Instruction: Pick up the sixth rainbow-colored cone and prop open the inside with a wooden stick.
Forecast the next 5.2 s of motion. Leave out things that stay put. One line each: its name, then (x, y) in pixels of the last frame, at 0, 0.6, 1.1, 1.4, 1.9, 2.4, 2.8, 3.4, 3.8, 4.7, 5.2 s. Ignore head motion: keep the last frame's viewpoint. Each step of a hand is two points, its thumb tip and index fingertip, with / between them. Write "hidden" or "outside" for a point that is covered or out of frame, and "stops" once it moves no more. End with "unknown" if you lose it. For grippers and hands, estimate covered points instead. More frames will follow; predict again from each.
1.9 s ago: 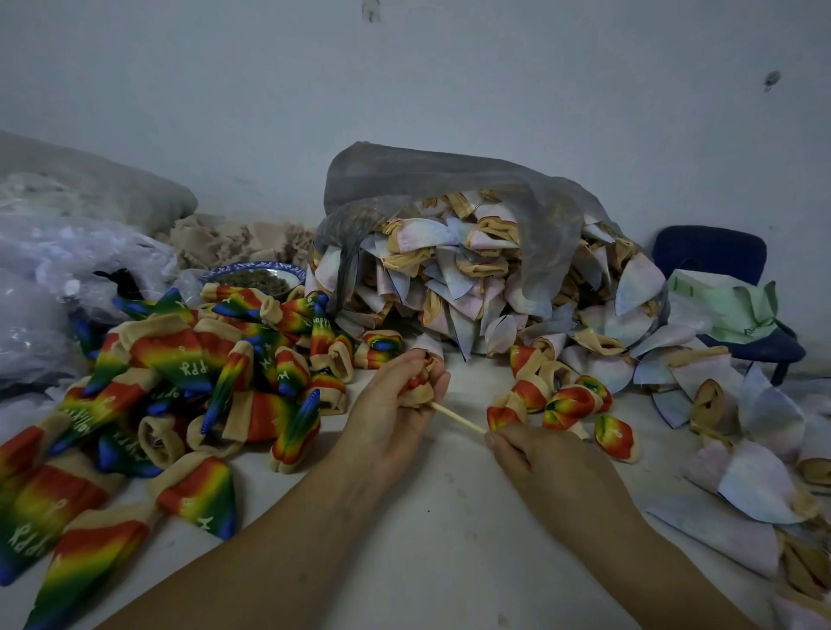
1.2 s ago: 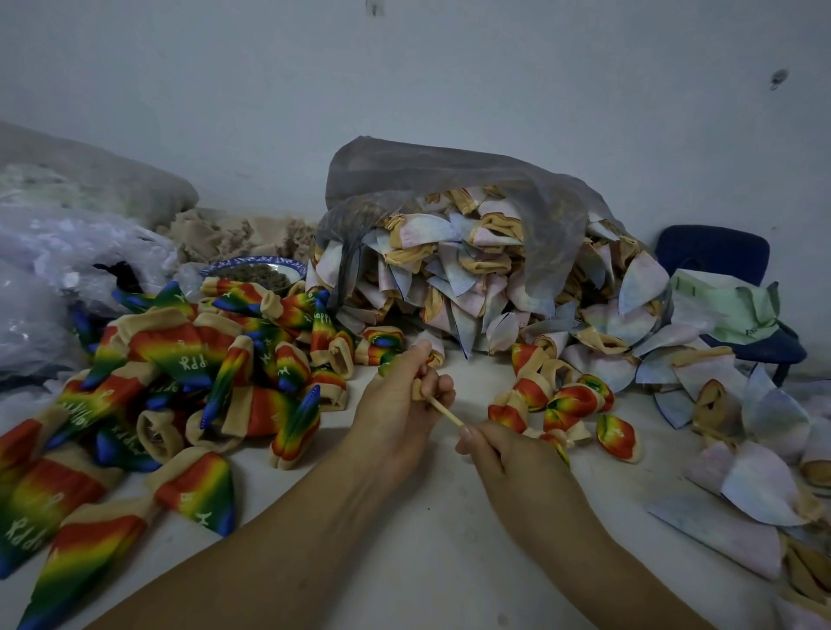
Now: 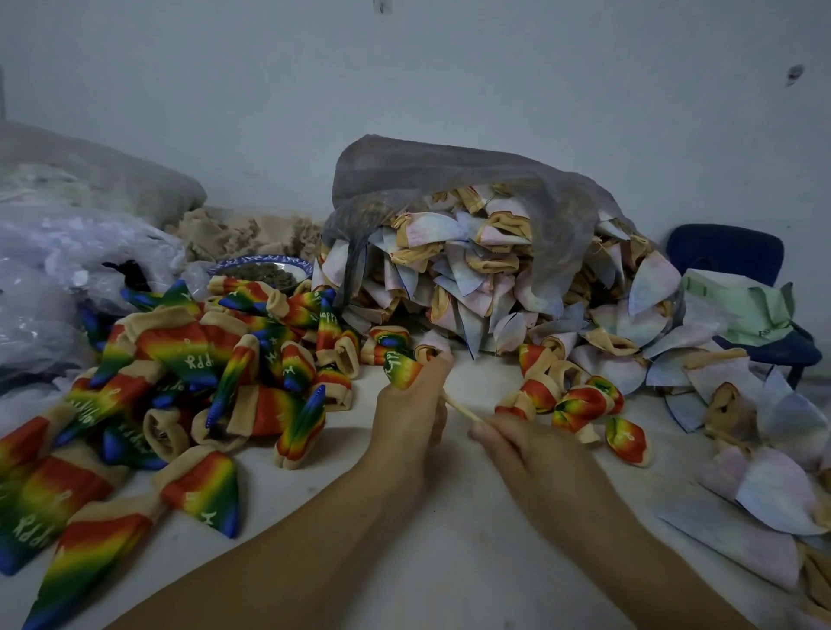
wooden stick: (470, 416) (474, 413) (479, 412) (479, 413) (484, 422) (469, 417) (504, 397) (500, 403) (497, 414) (504, 419) (575, 377)
rainbow fabric cone: (406, 373) (433, 377) (461, 386) (436, 380) (432, 395) (435, 373) (469, 354) (461, 362) (452, 387) (453, 381) (472, 389)
left hand: (451, 354)/(441, 395) (475, 397)/(464, 412) (436, 342)/(453, 420) (437, 345)/(455, 424) (465, 381)/(465, 425) (464, 365)/(466, 411) (451, 353)/(468, 364) (456, 363)/(476, 366) (446, 354)/(453, 363) (443, 346)/(449, 383) (457, 360)/(488, 388)
right hand: (473, 425)/(471, 451) (477, 421)/(480, 446) (489, 423)/(490, 446) (486, 423)/(495, 454) (498, 438)/(490, 449) (475, 425)/(451, 454) (506, 408)/(492, 409) (510, 411)/(493, 399) (501, 416)/(487, 407) (488, 422)/(488, 406) (458, 417)/(463, 396)

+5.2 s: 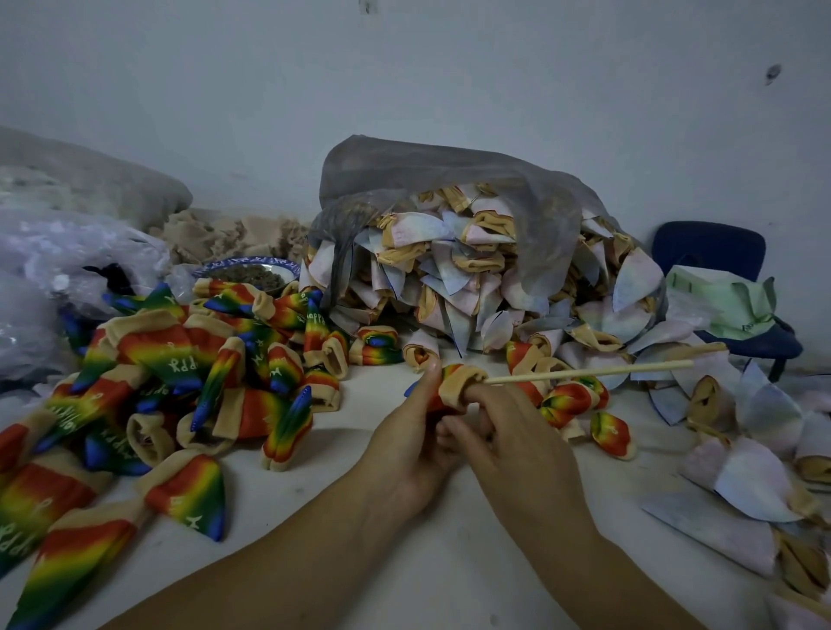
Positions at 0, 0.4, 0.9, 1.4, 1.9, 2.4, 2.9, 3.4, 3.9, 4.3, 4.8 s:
wooden stick: (558, 374) (542, 366) (492, 396) (502, 397) (487, 385) (508, 392) (493, 387) (509, 368) (506, 379) (502, 375) (489, 363)
rainbow fabric cone: (448, 387) (434, 387) (422, 378) (423, 378) (394, 360) (433, 378) (399, 346) (334, 395) stops
rainbow fabric cone: (421, 349) (421, 349) (421, 349) (421, 349) (421, 349) (421, 349) (421, 349) (421, 349) (437, 348) (480, 417) (493, 386)
left hand: (443, 360)/(473, 386) (424, 356)/(445, 378) (408, 345)/(419, 355) (442, 354)/(452, 378) (397, 337)/(428, 359) (455, 369)/(470, 390) (421, 343)/(439, 391) (427, 365)/(435, 347) (431, 373)/(430, 345) (465, 391)/(471, 399) (465, 376)/(486, 367)
right hand: (443, 416)/(448, 395) (452, 411)/(456, 428) (509, 392)/(512, 398) (514, 398)/(516, 403) (514, 399)/(523, 415) (526, 404)/(521, 407) (515, 399)/(521, 425) (538, 396)/(544, 425) (531, 400)/(539, 434) (532, 397)/(537, 430) (512, 397)/(517, 376)

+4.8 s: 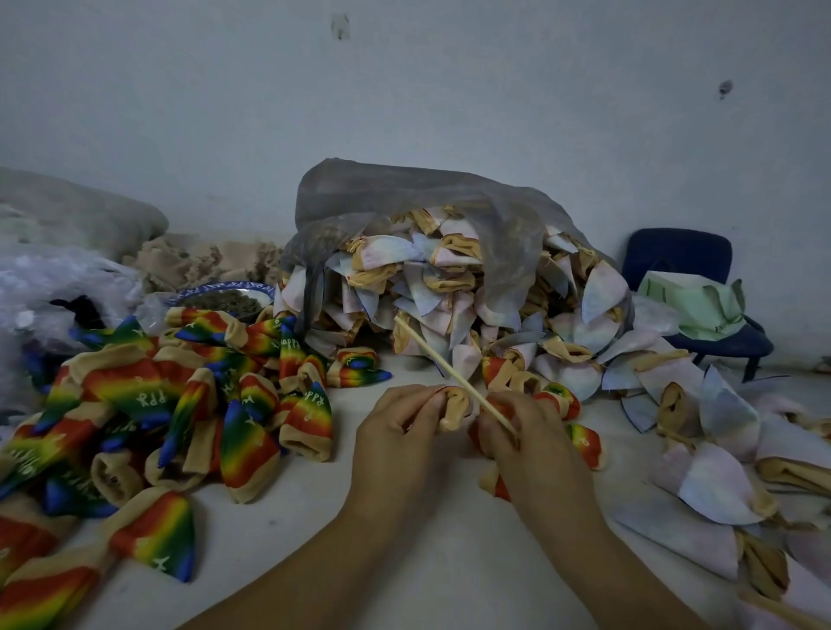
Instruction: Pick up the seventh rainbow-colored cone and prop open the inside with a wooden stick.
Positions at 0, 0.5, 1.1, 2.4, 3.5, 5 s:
wooden stick: (461, 381) (493, 356) (539, 341) (555, 344) (487, 372) (549, 345)
rainbow fabric cone: (453, 408) (469, 399) (464, 415) (488, 442) (455, 431) (465, 427)
left hand: (437, 395)/(455, 386) (453, 397)/(468, 391) (447, 385)/(478, 393) (481, 425)/(491, 419) (445, 395)/(463, 408) (499, 437)/(502, 393)
right hand: (484, 414)/(489, 392) (474, 405)/(471, 406) (485, 393)/(474, 400) (498, 397)/(485, 408) (466, 412)/(461, 417) (489, 402)/(485, 434)

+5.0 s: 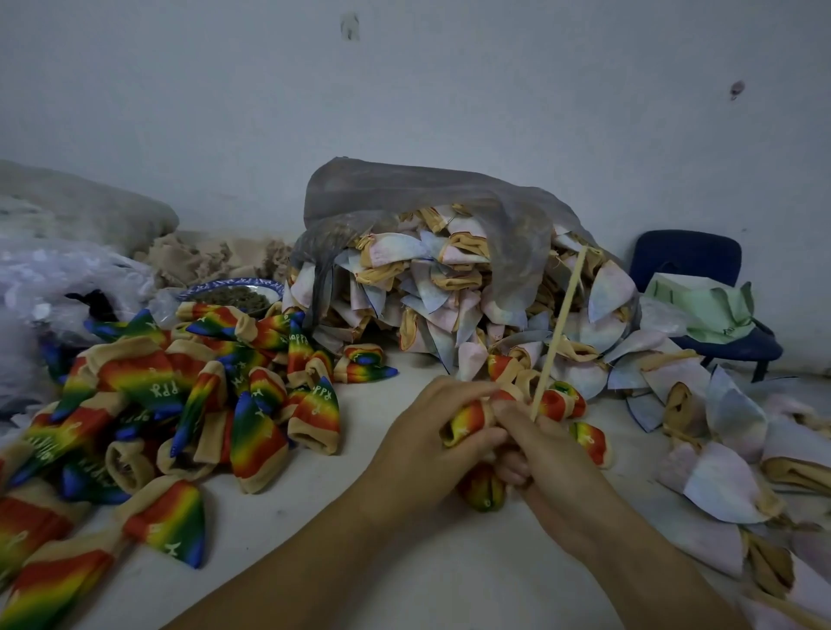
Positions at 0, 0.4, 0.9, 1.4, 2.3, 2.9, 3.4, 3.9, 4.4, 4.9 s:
wooden stick: (556, 342) (453, 385) (455, 437) (449, 425) (438, 438) (445, 433) (442, 436) (448, 432) stops
rainbow fabric cone: (473, 421) (366, 389) (372, 397) (366, 395) (373, 407) (381, 406) (372, 398) (380, 401) (387, 405) (391, 402)
left hand: (506, 432)/(509, 389) (354, 352)/(391, 364) (384, 363)/(397, 358) (372, 360)/(379, 361) (380, 366)/(374, 376) (393, 360)/(403, 383) (401, 365)/(401, 408) (393, 363)/(415, 384) (416, 372)/(411, 422) (416, 367)/(439, 406)
right hand: (496, 398)/(492, 429) (489, 413)/(484, 445) (467, 437)/(480, 461) (474, 430)/(485, 456) (447, 437)/(463, 455) (453, 432)/(471, 458) (444, 438)/(461, 464) (456, 433)/(474, 464) (459, 435)/(463, 468) (458, 430)/(465, 465)

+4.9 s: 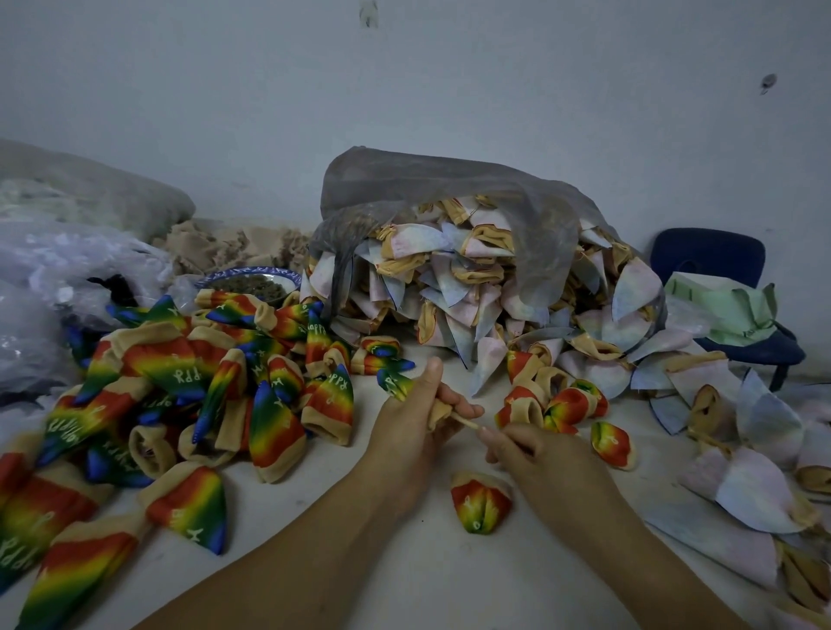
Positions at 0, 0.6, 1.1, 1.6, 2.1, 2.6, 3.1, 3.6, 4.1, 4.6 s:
wooden stick: (474, 426) (463, 428) (476, 420) (472, 441) (478, 427) (476, 422) (479, 425) (467, 423) (460, 423) (477, 409)
rainbow fabric cone: (413, 396) (409, 391) (436, 391) (409, 388) (415, 380) (411, 380) (414, 383) (405, 376) (411, 372) (434, 361)
left hand: (439, 362)/(461, 402) (454, 379)/(450, 425) (436, 358)/(466, 377) (428, 369)/(429, 348) (409, 345)/(443, 363) (438, 348)/(410, 362) (413, 358)/(424, 367) (420, 355)/(455, 399) (421, 352)/(459, 396) (396, 344)/(464, 362)
right hand: (481, 427)/(487, 462) (470, 431)/(483, 478) (488, 421)/(493, 465) (466, 445)/(492, 480) (480, 434)/(473, 456) (489, 429)/(477, 449) (492, 433)/(494, 458) (475, 427)/(473, 458) (470, 422)/(468, 470) (490, 410)/(478, 461)

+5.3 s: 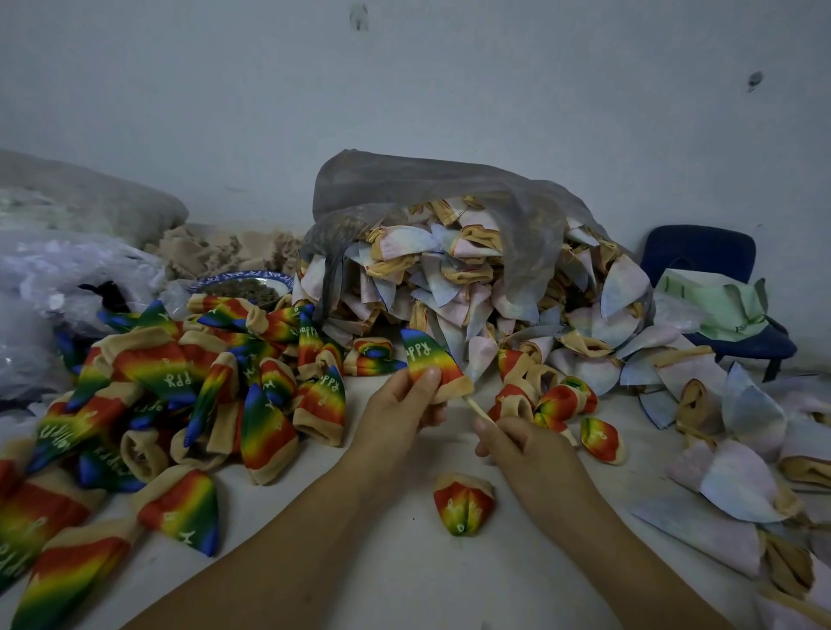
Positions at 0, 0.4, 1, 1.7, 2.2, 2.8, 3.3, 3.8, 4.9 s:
wooden stick: (482, 413) (488, 408) (480, 411) (486, 403) (485, 394) (479, 413) (483, 411) (489, 406) (493, 402)
rainbow fabric cone: (434, 365) (440, 364) (436, 364) (445, 350) (461, 343) (431, 368) (425, 377) (427, 375) (421, 371)
left hand: (433, 369)/(446, 381) (438, 370)/(452, 381) (434, 386)/(443, 392) (441, 381)/(451, 378) (462, 393)/(463, 396) (410, 344)/(420, 340) (419, 359)/(435, 392) (428, 367)/(458, 374) (436, 369)/(457, 405)
right hand: (479, 417)/(477, 449) (486, 413)/(484, 442) (477, 416)/(478, 446) (484, 406)/(477, 439) (486, 400)/(471, 430) (476, 419)/(474, 447) (489, 416)/(491, 434) (495, 413)/(492, 431) (501, 410)/(499, 431)

